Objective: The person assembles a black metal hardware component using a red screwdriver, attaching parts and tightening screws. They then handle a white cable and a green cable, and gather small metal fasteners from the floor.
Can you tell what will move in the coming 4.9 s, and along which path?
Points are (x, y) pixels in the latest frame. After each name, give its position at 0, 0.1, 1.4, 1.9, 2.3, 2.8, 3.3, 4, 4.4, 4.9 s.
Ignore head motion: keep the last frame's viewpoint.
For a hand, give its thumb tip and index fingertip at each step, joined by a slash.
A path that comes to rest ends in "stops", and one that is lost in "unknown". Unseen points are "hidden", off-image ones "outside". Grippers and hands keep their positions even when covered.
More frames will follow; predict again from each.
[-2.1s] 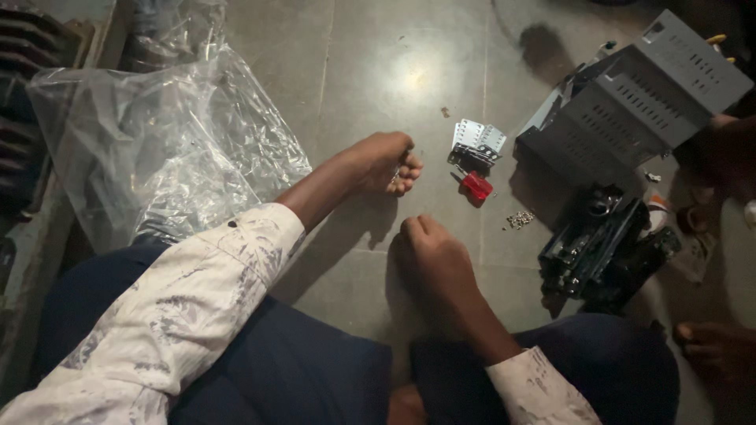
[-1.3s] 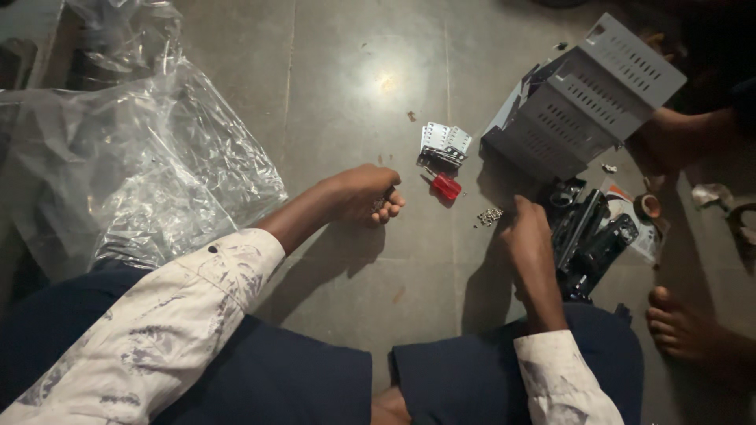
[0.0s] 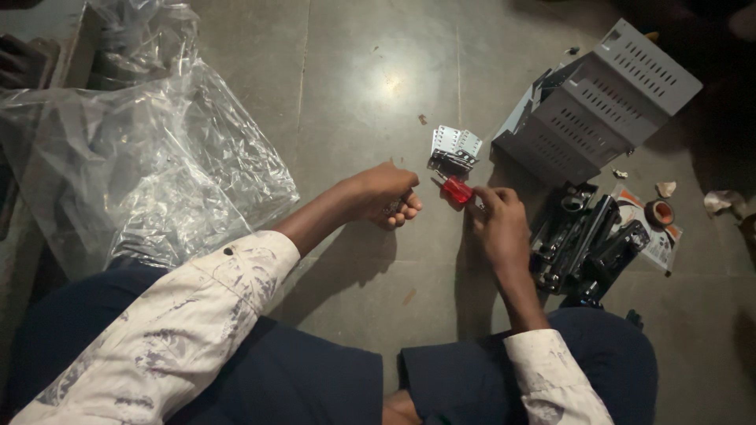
small pile of metal fasteners: (499, 219) (499, 219) (499, 219) (499, 219) (492, 211) hidden hidden (494, 202) (496, 204) (486, 212)
left hand: (414, 186)/(413, 205) (415, 186)/(413, 205) (414, 185)/(413, 206) (417, 185)/(416, 206) (418, 184)/(416, 206) (420, 185)/(417, 206) (419, 190)/(418, 211) (418, 194)/(416, 214) (420, 195)/(418, 216) (418, 197)/(417, 220)
right hand: (473, 208)/(478, 189) (474, 205)/(477, 191) (517, 209)/(512, 190) (505, 234)/(511, 224) (494, 208)/(496, 199) (482, 207)/(484, 199) (486, 199)/(494, 195) (482, 200)/(489, 194) (482, 193)/(491, 192) (488, 205)/(488, 197)

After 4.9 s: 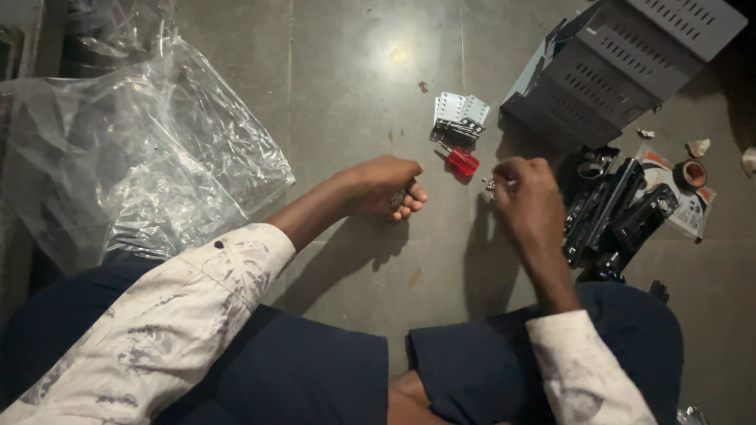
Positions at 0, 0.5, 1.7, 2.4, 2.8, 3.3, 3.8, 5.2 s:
left hand: (418, 172)/(418, 197) (422, 166)/(425, 197) (417, 159)/(426, 199) (424, 149)/(428, 197) (421, 151)/(427, 198) (421, 154)/(424, 199) (423, 154)/(424, 199) (419, 160)/(423, 198)
right hand: (494, 177)/(494, 168) (477, 173)/(486, 170) (527, 181)/(524, 163) (498, 189)/(497, 148) (494, 190)/(492, 152) (500, 198)/(500, 158) (503, 180)/(506, 159) (509, 173)/(510, 150)

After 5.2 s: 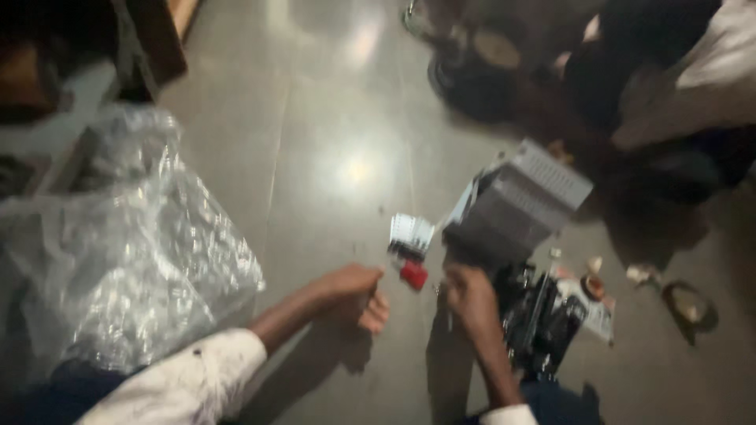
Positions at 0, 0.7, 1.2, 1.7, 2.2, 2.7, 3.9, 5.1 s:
bunch of small silver screws: hidden (363, 302) hidden hidden hidden (463, 323) (400, 334) (396, 330)
left hand: (380, 273)/(383, 306) (376, 266)/(384, 302) (393, 264)/(405, 299) (465, 365)/(456, 338) (471, 365)/(472, 327) (383, 272)/(423, 274) (380, 278)/(423, 270) (377, 276)/(419, 268)
right hand: (452, 286)/(451, 267) (441, 307)/(433, 276) (417, 311)/(392, 304) (435, 289)/(437, 292) (446, 286)/(440, 285) (490, 281)/(467, 269) (434, 296)/(438, 268) (434, 306)/(428, 295)

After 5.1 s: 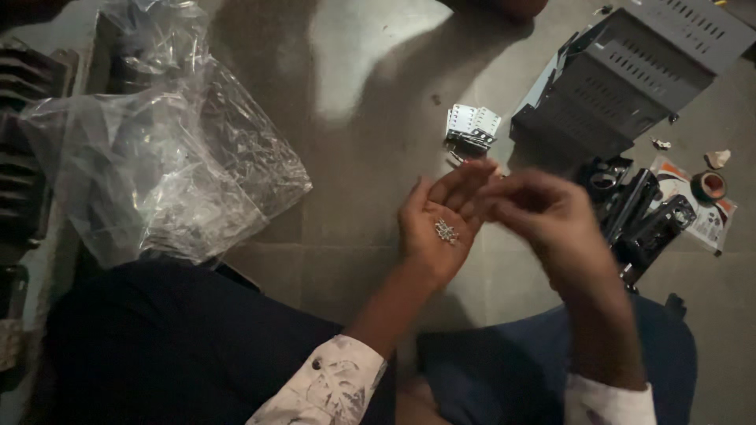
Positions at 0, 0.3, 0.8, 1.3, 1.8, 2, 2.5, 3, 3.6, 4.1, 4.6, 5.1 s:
bunch of small silver screws: (445, 231) (449, 234) (440, 221) (441, 223) (440, 226) (437, 221) (440, 220) (438, 216) (439, 218) (437, 220) (440, 211) (443, 213)
right hand: (491, 204)/(484, 192) (459, 232)/(449, 209) (522, 192)/(541, 162) (496, 199)/(503, 174) (495, 197)/(499, 199) (489, 197)/(499, 183) (481, 201)/(484, 192) (525, 182)/(526, 166) (470, 202)/(494, 177) (488, 198)/(494, 193) (498, 196)/(494, 184) (528, 217)/(537, 210)

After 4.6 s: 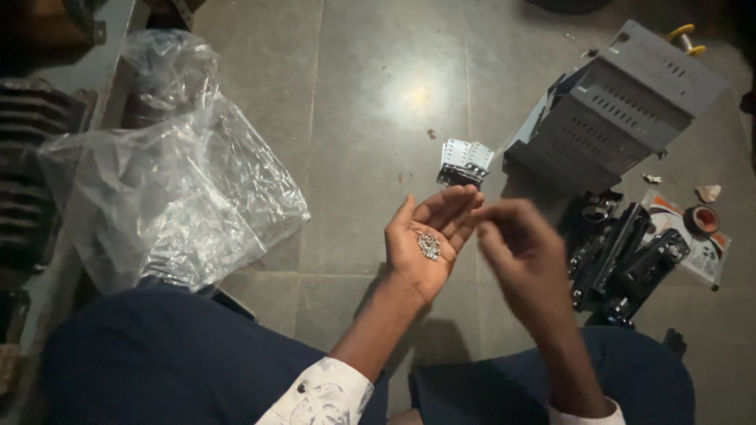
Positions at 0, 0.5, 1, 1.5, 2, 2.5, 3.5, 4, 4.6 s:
right hand: (482, 231)/(479, 220) (518, 250)/(527, 243) (500, 237)/(512, 235) (488, 246)/(491, 233) (487, 226)/(496, 201) (487, 231)/(491, 223) (491, 232)/(498, 228) (483, 232)/(500, 224) (466, 246)/(474, 233)

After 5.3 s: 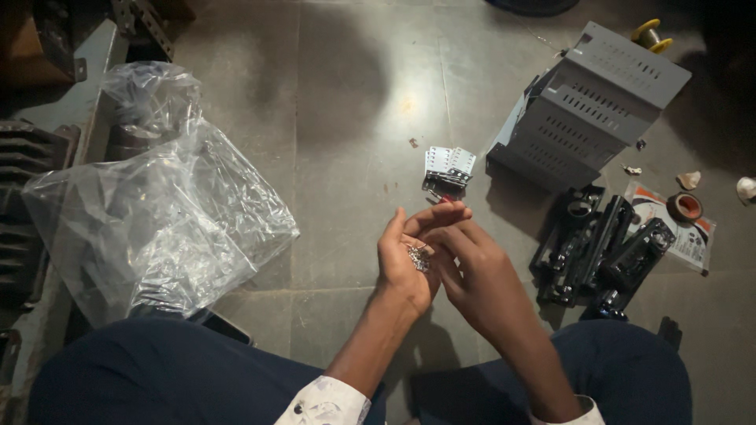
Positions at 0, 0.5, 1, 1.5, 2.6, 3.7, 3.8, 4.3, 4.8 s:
bunch of small silver screws: (418, 259) (420, 259) (418, 258) (420, 256) (440, 257) hidden hidden hidden hidden
left hand: (399, 207)/(451, 207) (401, 208)/(451, 208) (400, 208)/(452, 207) (400, 208)/(446, 209) (428, 202)/(488, 219) (484, 247)/(489, 193) (484, 246)/(489, 192) (488, 246)/(500, 200) (487, 249)/(504, 204)
right hand: (432, 259)/(428, 238) (433, 259)/(429, 241) (431, 256)/(428, 236) (564, 178)/(594, 131) (481, 216)/(438, 204) (475, 205)/(442, 195) (474, 205)/(441, 195) (481, 206)/(440, 196) (482, 212)/(442, 199)

